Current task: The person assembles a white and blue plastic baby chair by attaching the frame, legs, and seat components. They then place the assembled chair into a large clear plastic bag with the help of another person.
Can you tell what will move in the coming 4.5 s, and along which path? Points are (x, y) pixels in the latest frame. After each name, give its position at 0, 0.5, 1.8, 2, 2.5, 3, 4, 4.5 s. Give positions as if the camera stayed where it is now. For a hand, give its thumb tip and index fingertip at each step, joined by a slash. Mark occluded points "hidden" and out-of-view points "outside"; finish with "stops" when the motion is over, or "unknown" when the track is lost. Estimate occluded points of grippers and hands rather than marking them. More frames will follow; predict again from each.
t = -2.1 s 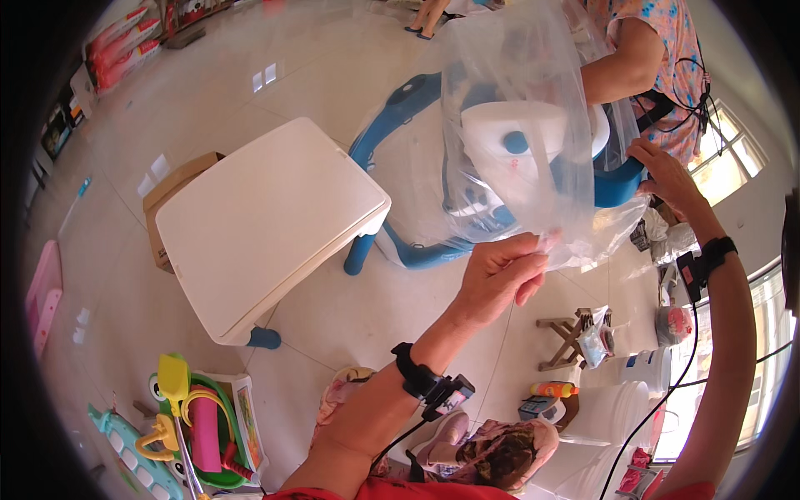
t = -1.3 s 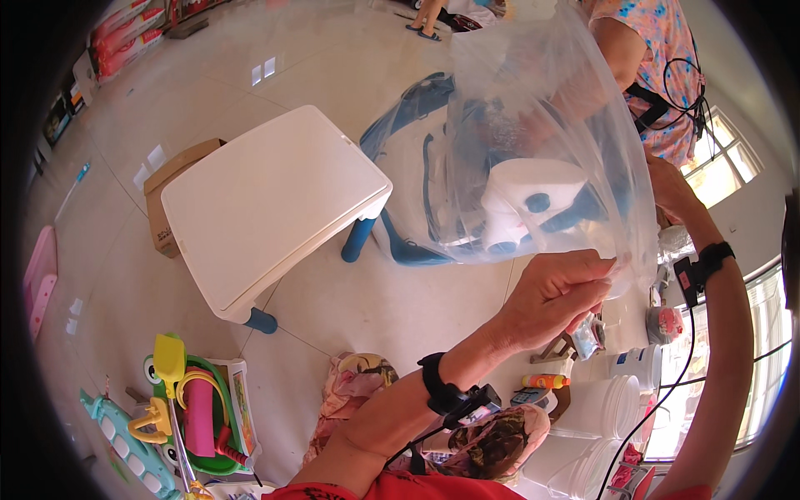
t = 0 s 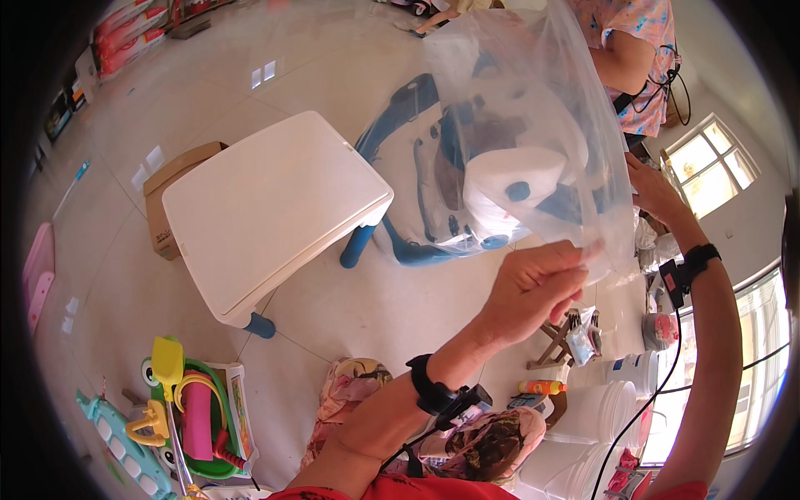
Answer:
large clear plastic bag: (525, 137) (527, 137) (520, 134) (512, 132) (510, 126) (506, 124) (506, 138) (489, 131)
white and blue plastic baby chair: (481, 162) (484, 162) (470, 150) (465, 148) (466, 146) (466, 147) (470, 153) (453, 140)
left hand: (581, 271)/(601, 257) (584, 281)/(604, 280) (567, 276)/(583, 272) (553, 272)/(575, 259) (557, 277)/(579, 256) (558, 282)/(581, 261) (557, 277)/(569, 273) (537, 257)/(554, 238)
right hand: (627, 203)/(616, 169) (624, 197)/(618, 166) (601, 177)/(590, 145) (596, 204)/(592, 173) (573, 196)/(580, 183) (569, 169)/(559, 179) (546, 230)/(537, 228) (522, 226)/(520, 222)

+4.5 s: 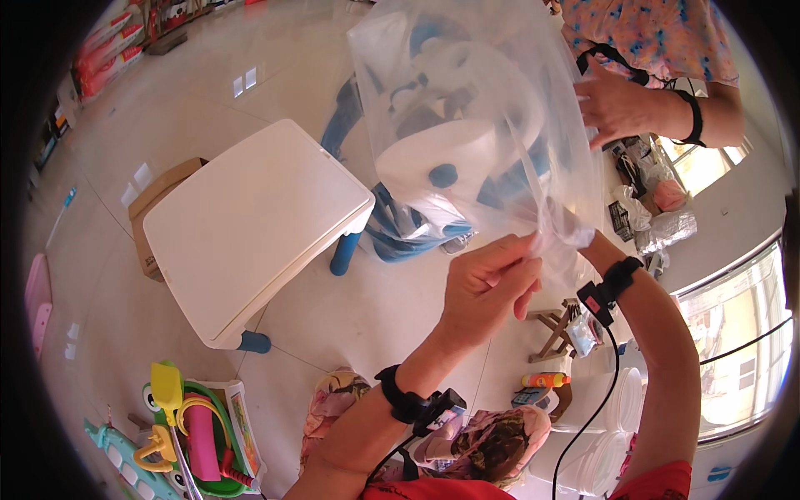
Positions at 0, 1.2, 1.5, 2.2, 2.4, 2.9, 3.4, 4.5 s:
white and blue plastic baby chair: (438, 137) (478, 148) stops
blue and white checkered cloth: hidden hidden hidden hidden hidden (431, 427) (431, 427) (480, 443)
left hand: (530, 262)/(548, 240) (478, 247)/(481, 234) (445, 340)/(440, 334) (476, 414)/(461, 401) (497, 419)/(484, 409) (520, 416)/(504, 408) (479, 373)/(467, 374) (455, 381)/(447, 381)
right hand: (515, 224)/(513, 219) (553, 345)/(563, 324) (513, 411)/(515, 409) (540, 434)/(540, 432) (543, 449)/(544, 446) (537, 465)/(536, 463) (490, 477)/(494, 473) (494, 448)/(494, 441)

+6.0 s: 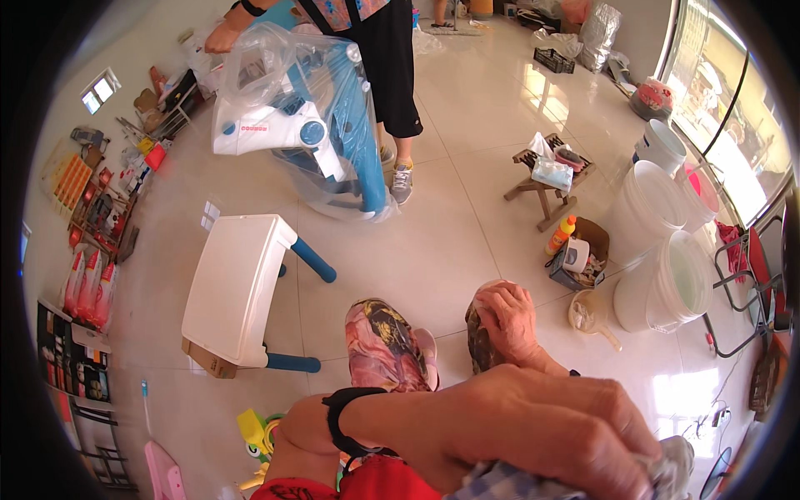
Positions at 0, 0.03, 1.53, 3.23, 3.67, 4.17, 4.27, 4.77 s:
blue and white checkered cloth: (562, 482) (562, 478) (391, 275) (389, 253) (420, 256) (240, 277) (233, 294) (264, 277)
left hand: outside/(637, 493) outside (381, 266)/(379, 256) (351, 250)/(351, 237) (370, 265)/(374, 245) (213, 287)/(211, 287) (211, 308)/(204, 310) (368, 249)/(373, 235)
right hand: (475, 316)/(478, 293) (480, 312)/(481, 295) (474, 290)/(482, 282) (438, 245)/(440, 237) (454, 225)/(455, 225) (532, 279)/(537, 276) (544, 285)/(550, 279) (551, 290)/(557, 286)

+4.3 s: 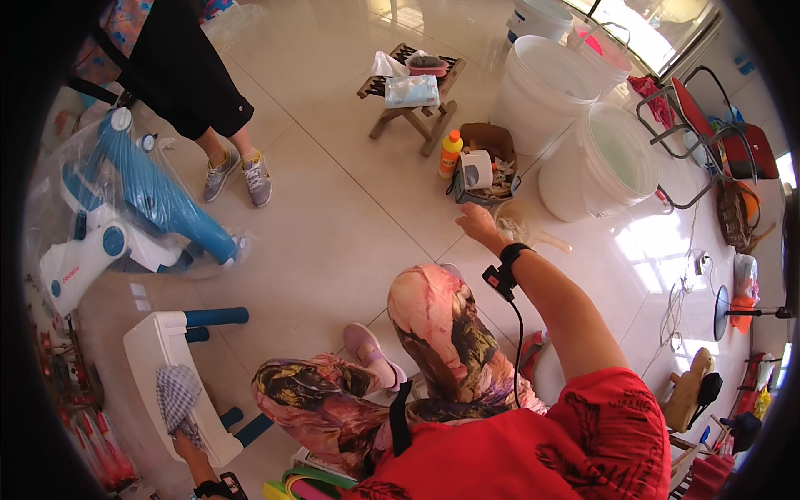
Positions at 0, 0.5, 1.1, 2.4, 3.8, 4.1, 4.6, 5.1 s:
short black cord: (451, 187) (451, 187) (451, 187) (432, 235) (402, 226) (410, 246) (409, 243) (426, 262)
small open cardboard box of odds and ends: (486, 165) (487, 169) (465, 208) stops
white and gray plastic device with handle: (476, 170) (476, 170) (476, 170) (476, 170) (478, 233) (479, 224) (480, 230) (487, 222)
left hand: (173, 425)/(171, 427) (239, 305)/(236, 285) (431, 227)/(424, 206) (426, 222)/(426, 223) (455, 255)/(453, 249) (455, 258)/(457, 264) (457, 254)/(453, 266) (433, 306)/(427, 312)
right hand: (456, 220)/(460, 210) (467, 219)/(472, 210) (477, 278)/(471, 270) (433, 215)/(434, 214) (436, 230)/(447, 228) (445, 239)/(445, 226) (461, 249)/(454, 223) (467, 249)/(458, 213)

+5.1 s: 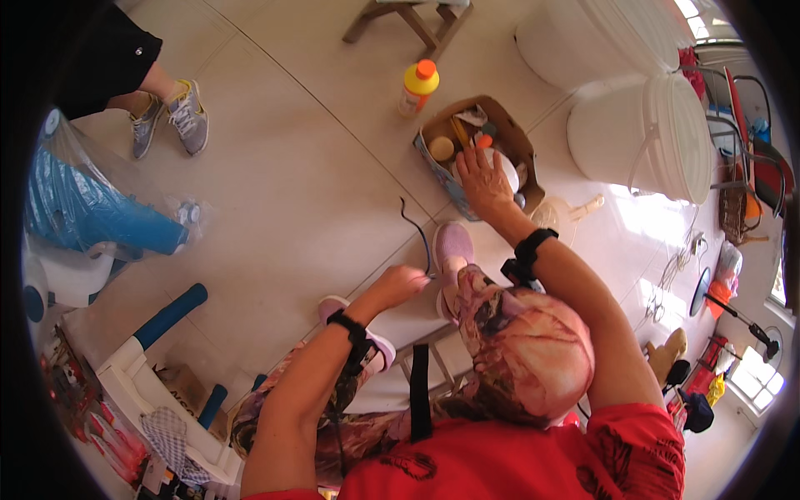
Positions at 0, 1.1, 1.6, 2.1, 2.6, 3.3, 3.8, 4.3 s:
white and gray plastic device with handle: (499, 172) hidden (503, 376) (503, 376) hidden hidden hidden hidden
right hand: (468, 200)/(460, 155) (63, 316)/(87, 315) unknown

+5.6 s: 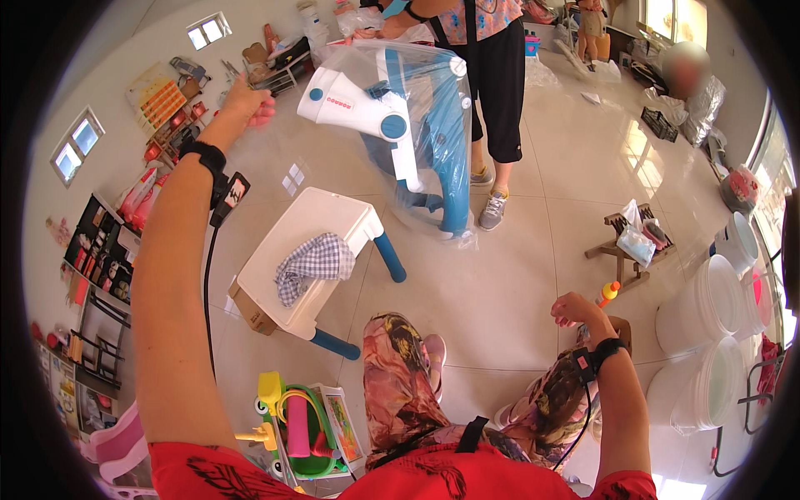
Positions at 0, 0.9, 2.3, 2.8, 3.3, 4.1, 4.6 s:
blue and white checkered cloth: (312, 264) (312, 264) (312, 264) (312, 264) (339, 257) stops
left hand: (268, 92)/(242, 75) (431, 326)/(449, 336) (339, 410)/(323, 395) (357, 360)/(351, 340) (317, 270)/(300, 254) stops
right hand: (552, 314)/(554, 317) (565, 320)/(565, 324) (578, 332)/(578, 335) (571, 323)/(568, 323) (573, 336)/(574, 339) (565, 341)/(568, 344) (561, 339)/(564, 341)

